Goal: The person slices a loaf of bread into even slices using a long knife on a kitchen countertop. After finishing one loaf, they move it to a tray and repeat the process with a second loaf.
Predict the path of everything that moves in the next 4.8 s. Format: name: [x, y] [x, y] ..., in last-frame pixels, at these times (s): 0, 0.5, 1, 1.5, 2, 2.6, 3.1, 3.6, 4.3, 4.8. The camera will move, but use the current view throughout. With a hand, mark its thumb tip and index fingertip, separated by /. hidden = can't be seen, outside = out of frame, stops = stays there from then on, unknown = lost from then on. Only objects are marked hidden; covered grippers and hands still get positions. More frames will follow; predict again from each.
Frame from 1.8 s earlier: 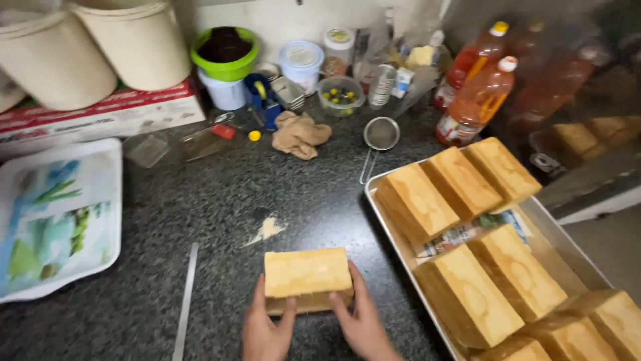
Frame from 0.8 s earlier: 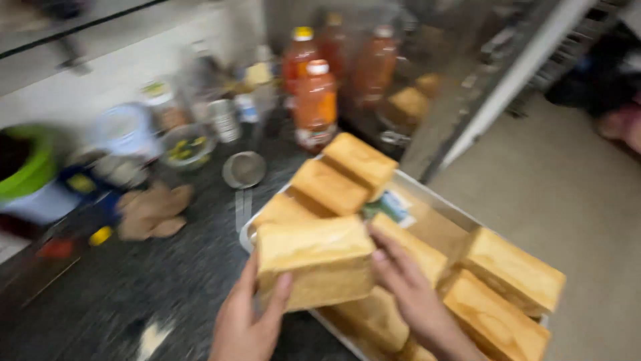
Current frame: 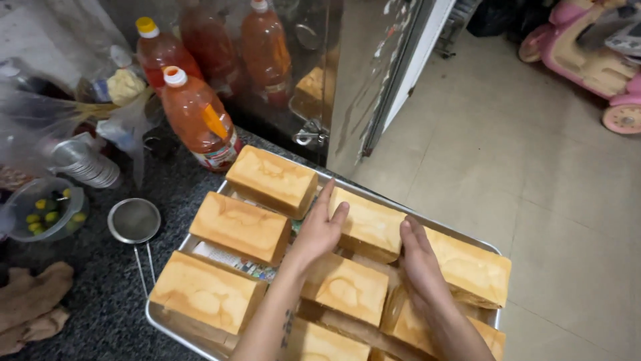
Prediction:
pale golden bread loaf: [368, 225] [348, 234] stops
golden brown bread loaf: [205, 293] [205, 293] [199, 300] [207, 294] outside outside outside outside outside outside
left hand: [346, 202]/[332, 178] [358, 351]/[352, 283] outside outside outside outside outside outside outside outside
right hand: [405, 222]/[406, 216] [284, 262]/[206, 279] [162, 314]/[178, 255] [190, 327]/[206, 256] outside/[167, 335] outside outside/[194, 347] outside outside outside

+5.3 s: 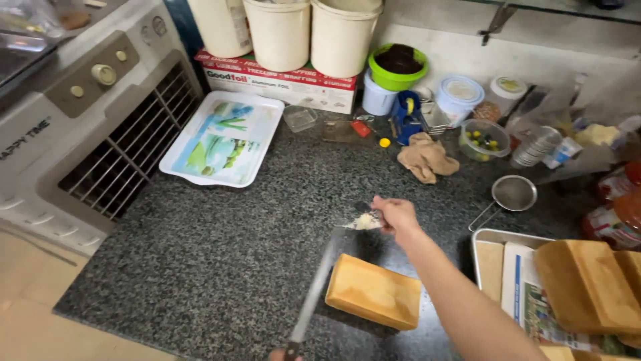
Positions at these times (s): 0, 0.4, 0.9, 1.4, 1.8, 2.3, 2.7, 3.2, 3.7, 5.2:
long bread knife: [345, 251] [344, 264] [343, 280] [343, 286] [343, 288] [341, 290] [338, 301] [339, 289] [331, 316] [325, 318]
right hand: [372, 199]/[372, 207] [388, 240]/[384, 211] [337, 312]/[357, 260] [327, 309]/[352, 265] [327, 307]/[351, 262] [327, 307]/[351, 261] [327, 306]/[351, 261] [330, 307]/[350, 261] [333, 308]/[350, 259] [328, 301]/[351, 258]

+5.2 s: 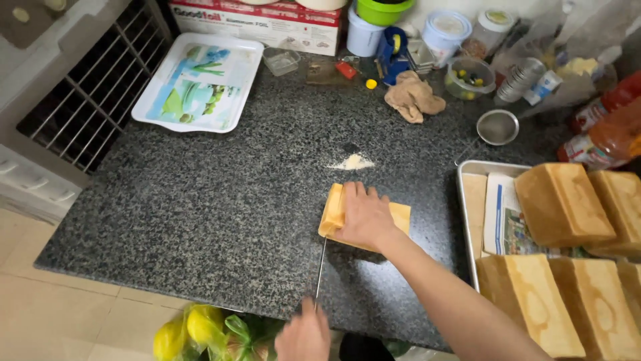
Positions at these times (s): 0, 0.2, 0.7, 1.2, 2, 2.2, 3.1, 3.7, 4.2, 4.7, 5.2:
long bread knife: [324, 253] [326, 243] [350, 218] [349, 218] [341, 246] [349, 218] [335, 258] [336, 242] [330, 256] [333, 244] [359, 219]
left hand: [322, 311]/[310, 310] [328, 278]/[322, 286] [344, 282]/[333, 286] [341, 282]/[332, 286] [336, 312]/[321, 310] [344, 278]/[336, 288] [333, 322]/[321, 328] [336, 279]/[329, 284] [327, 312]/[315, 318] [332, 274]/[326, 280] [351, 280]/[341, 284]
right hand: [327, 233]/[347, 193] [330, 233]/[346, 193] [332, 238]/[359, 198] [333, 236]/[358, 196] [336, 236]/[358, 198] [338, 238]/[358, 200] [340, 239]/[356, 197] [335, 239]/[356, 196] [334, 235]/[357, 194] [336, 234]/[357, 195] [341, 239]/[370, 202]

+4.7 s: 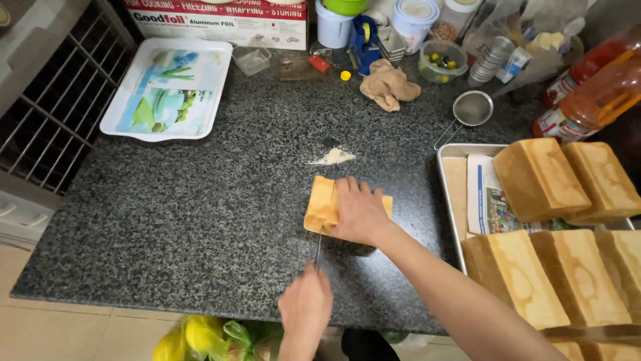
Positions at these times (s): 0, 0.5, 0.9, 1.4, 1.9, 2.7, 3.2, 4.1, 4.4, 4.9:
long bread knife: [319, 241] [342, 213] [342, 215] [339, 226] [337, 240] [334, 242] [331, 236] [326, 251] [328, 245] [356, 208]
left hand: [320, 271]/[315, 277] [338, 275]/[330, 280] [338, 277]/[326, 275] [335, 292]/[324, 292] [334, 309]/[322, 310] [333, 299]/[324, 303] [331, 268]/[325, 276] [325, 307]/[313, 311] [327, 289]/[319, 291] [349, 274]/[336, 269]
right hand: [321, 231]/[338, 189] [325, 235]/[352, 194] [326, 233]/[351, 194] [328, 231]/[350, 195] [327, 234]/[351, 196] [335, 235]/[350, 194] [331, 233]/[349, 191] [329, 234]/[349, 192] [330, 233]/[350, 192] [337, 237]/[363, 194]

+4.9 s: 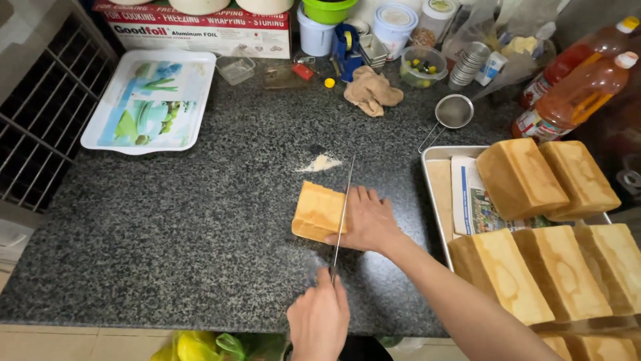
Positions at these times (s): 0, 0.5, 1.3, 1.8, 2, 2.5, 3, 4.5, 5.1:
long bread knife: [344, 214] [340, 219] [339, 228] [333, 254] [338, 223] [331, 262] [331, 245] [331, 244] [350, 222]
left hand: [339, 281]/[326, 276] [336, 283]/[327, 284] [335, 295]/[321, 272] [335, 323]/[324, 327] [336, 287]/[329, 291] [334, 332]/[323, 336] [330, 297]/[324, 300] [331, 275]/[325, 282] [345, 286]/[339, 288]

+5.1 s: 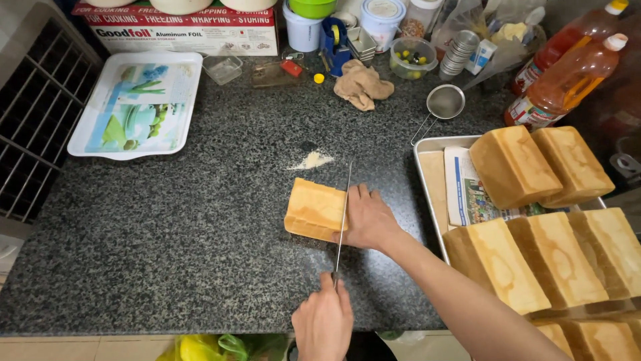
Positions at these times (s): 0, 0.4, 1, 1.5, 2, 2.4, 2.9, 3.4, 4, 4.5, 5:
long bread knife: [344, 219] [343, 221] [340, 239] [342, 217] [334, 254] [333, 257] [331, 254] [339, 227] [354, 222] stops
left hand: [340, 283]/[334, 286] [341, 286]/[333, 293] [340, 303]/[331, 313] [340, 278]/[332, 283] [335, 313]/[324, 313] [334, 316]/[322, 317] [333, 298]/[323, 295] [337, 272]/[330, 280] [353, 287]/[346, 292] [352, 289]/[344, 294] [351, 284]/[342, 286]
right hand: [333, 242]/[351, 198] [334, 242]/[351, 199] [335, 240]/[350, 199] [335, 242]/[349, 201] [337, 245]/[349, 200] [335, 243]/[349, 200] [334, 242]/[347, 199] [339, 246]/[350, 186] [342, 245]/[359, 204] stops

